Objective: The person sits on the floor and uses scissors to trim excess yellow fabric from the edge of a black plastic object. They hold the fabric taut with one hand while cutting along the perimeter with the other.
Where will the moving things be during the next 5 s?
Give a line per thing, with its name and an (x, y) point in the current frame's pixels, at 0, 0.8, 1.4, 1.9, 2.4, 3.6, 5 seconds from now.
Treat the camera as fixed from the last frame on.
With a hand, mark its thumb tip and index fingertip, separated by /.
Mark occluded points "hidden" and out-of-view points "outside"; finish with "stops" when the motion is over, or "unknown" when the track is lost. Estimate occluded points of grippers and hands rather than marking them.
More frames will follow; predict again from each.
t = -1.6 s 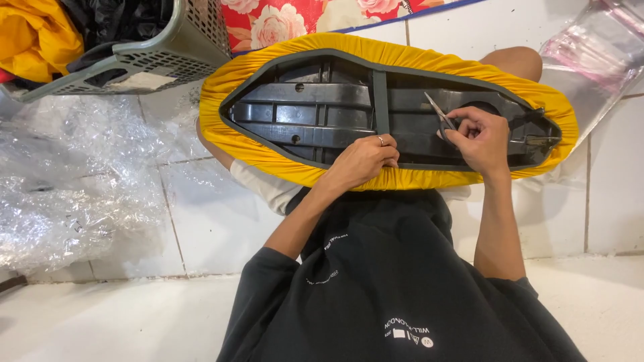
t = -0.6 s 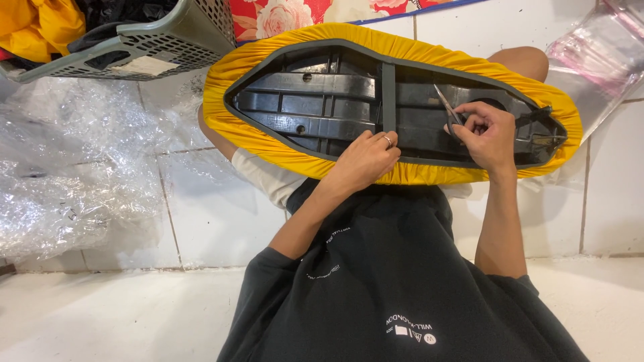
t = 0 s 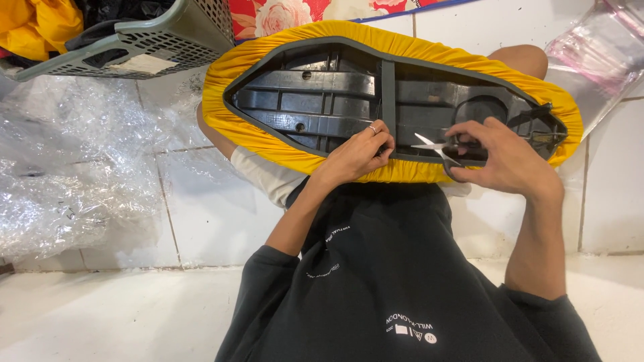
black-handled scissors: (443, 150) (437, 157) (429, 158) (424, 157) (421, 156) (437, 158) (443, 147)
left hand: (390, 153)/(389, 152) (395, 148)/(392, 150) (390, 155)/(391, 147) (386, 142)/(390, 149) (378, 136)/(381, 137) (379, 152)/(387, 151) (379, 143)/(381, 142)
right hand: (451, 174)/(447, 136) (447, 178)/(443, 149) (440, 177)/(436, 145) (435, 177)/(431, 146) (432, 174)/(428, 144) (448, 178)/(445, 147) (451, 162)/(447, 139)

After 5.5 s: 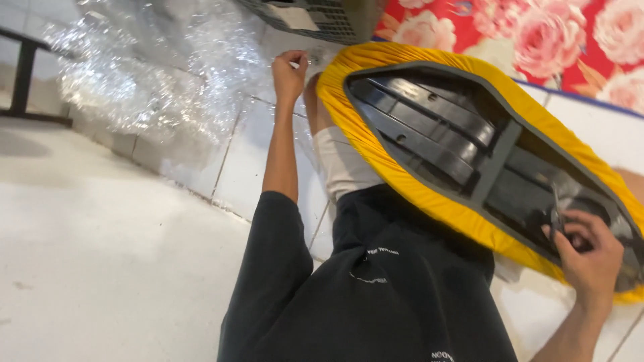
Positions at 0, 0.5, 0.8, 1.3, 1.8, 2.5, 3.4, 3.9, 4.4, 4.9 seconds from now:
black-handled scissors: (557, 216) (561, 215) (557, 214) (556, 217) (555, 216) (556, 212) (553, 213) (555, 212) (556, 211) (532, 230)
black motorcycle seat with yellow cover: (493, 161) (493, 161) (496, 161) (478, 158) stops
left hand: (304, 57)/(307, 55) (302, 56)/(303, 55) (358, 73)/(373, 62) (477, 216)/(478, 204) (494, 209)/(486, 204) (479, 217)/(476, 211) (497, 203)/(484, 198) (478, 203)/(473, 206) (480, 203)/(483, 203) (467, 196)/(477, 201)
right hand: (548, 227)/(565, 217) (551, 227)/(566, 216) (549, 225)/(561, 215) (545, 230)/(561, 215) (546, 230)/(562, 214) (544, 227)/(562, 212) (543, 228)/(558, 213) (545, 226)/(560, 212) (546, 226)/(561, 212) (533, 254)/(539, 226)

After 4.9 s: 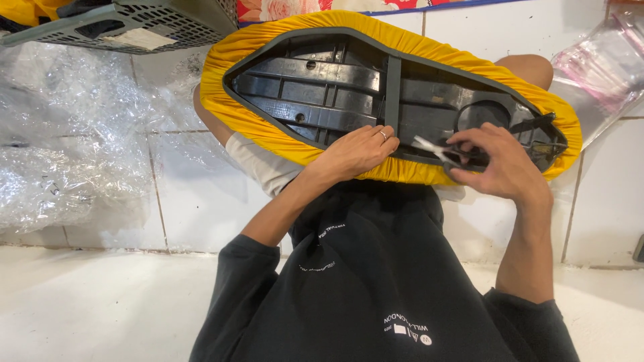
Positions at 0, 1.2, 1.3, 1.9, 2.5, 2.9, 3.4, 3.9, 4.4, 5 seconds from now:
black-handled scissors: (444, 152) (430, 157) (429, 157) (432, 158) (432, 160) stops
left hand: (379, 145)/(389, 145) (388, 154)/(398, 148) (390, 154)/(397, 148) (389, 148)/(391, 147) (391, 153)/(396, 149) (394, 146)/(389, 145) (390, 145)/(395, 145) (384, 143)/(387, 143) (389, 144)/(385, 146) (390, 153)/(391, 149)
right hand: (452, 173)/(448, 146) (439, 173)/(432, 146) (438, 173)/(432, 147) (444, 173)/(440, 146) (444, 175)/(440, 148) (445, 182)/(441, 155) (441, 182)/(437, 155) (440, 181)/(435, 155) (434, 178)/(429, 152) (441, 180)/(435, 153)

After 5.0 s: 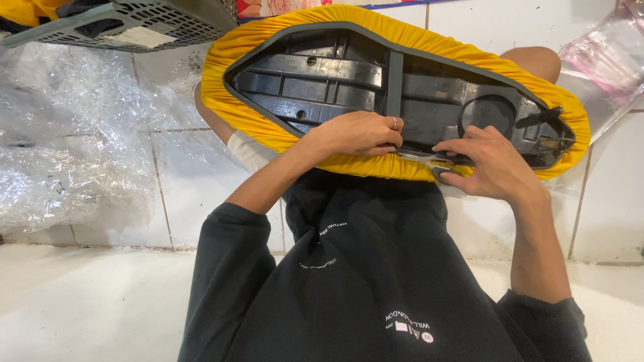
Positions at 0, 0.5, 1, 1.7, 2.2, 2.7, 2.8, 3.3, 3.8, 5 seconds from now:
black-handled scissors: (431, 160) (431, 158) (428, 157) (428, 156) (430, 155) (438, 145) (438, 150) (432, 149) (435, 146) (438, 146)
left hand: (391, 150)/(392, 146) (393, 144)/(383, 144) (396, 145)/(390, 145) (394, 145)/(388, 147) (393, 145)/(389, 146) (395, 142)/(393, 141) (394, 142)/(393, 142) (394, 141)/(390, 140) (390, 137)/(403, 131) (396, 136)/(402, 145)
right hand: (442, 177)/(437, 150) (442, 175)/(437, 149) (439, 172)/(433, 147) (439, 173)/(433, 147) (440, 172)/(436, 145) (448, 162)/(447, 135) (446, 165)/(441, 137) (442, 168)/(440, 138) (445, 163)/(444, 136) (448, 163)/(446, 136)

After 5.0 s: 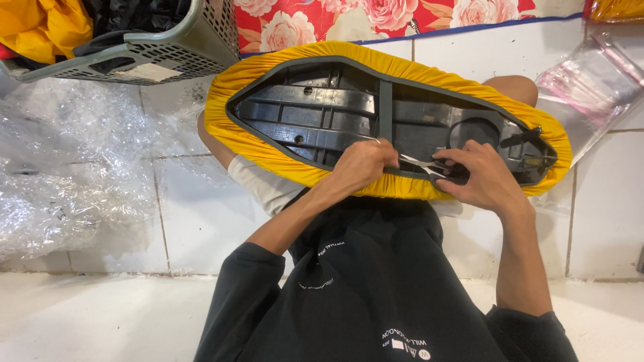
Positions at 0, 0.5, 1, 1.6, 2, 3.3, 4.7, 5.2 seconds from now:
black-handled scissors: (428, 167) (429, 165) (435, 166) (429, 174) (423, 175) (420, 176) (435, 150) (430, 147)
left hand: (388, 158)/(394, 167) (392, 176)/(390, 169) (392, 168)/(389, 167) (392, 166)/(388, 164) (382, 166)/(387, 164) (385, 174)/(377, 152) (381, 187)/(382, 155) (385, 181)/(377, 160)
right hand: (438, 183)/(435, 157) (434, 187)/(436, 157) (445, 184)/(440, 157) (440, 193)/(434, 165) (434, 193)/(428, 164) (433, 192)/(430, 168) (434, 166)/(435, 142) (430, 167)/(430, 144)

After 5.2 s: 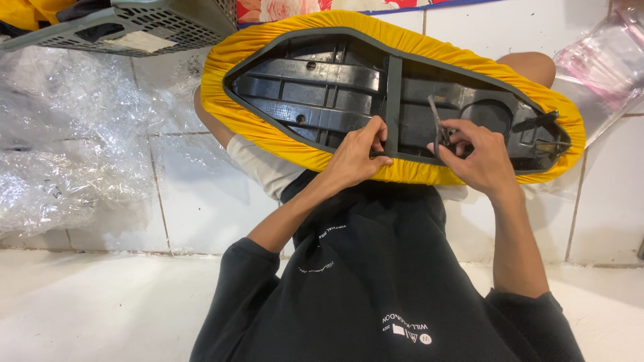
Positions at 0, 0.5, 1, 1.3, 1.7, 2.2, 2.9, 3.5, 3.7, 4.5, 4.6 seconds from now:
black-handled scissors: (441, 129) (443, 119) (437, 97) (449, 65) (417, 62) (428, 40) (432, 26) (408, 84) (408, 83) (426, 124) (411, 123)
black motorcycle seat with yellow cover: (395, 99) (396, 99) (390, 113) (390, 111) (388, 114) (393, 111) (393, 114) (391, 108) (391, 108) (396, 102) (395, 99)
left hand: (391, 164)/(384, 141) (397, 110)/(388, 97) (394, 93)/(389, 55) (386, 64)/(388, 50) (377, 59)/(378, 54) (382, 42)/(389, 49) (374, 52)/(376, 52) (371, 50)/(379, 59) (380, 59)/(382, 65) (374, 165)/(371, 149) (373, 164)/(369, 151)
right hand: (439, 150)/(441, 125) (440, 137)/(444, 113) (432, 112)/(440, 91) (439, 84)/(451, 60) (419, 70)/(418, 47) (417, 49)/(422, 30) (421, 39)/(429, 12) (402, 100)/(417, 85) (402, 98)/(415, 84) (401, 131)/(415, 121) (393, 135)/(404, 127)

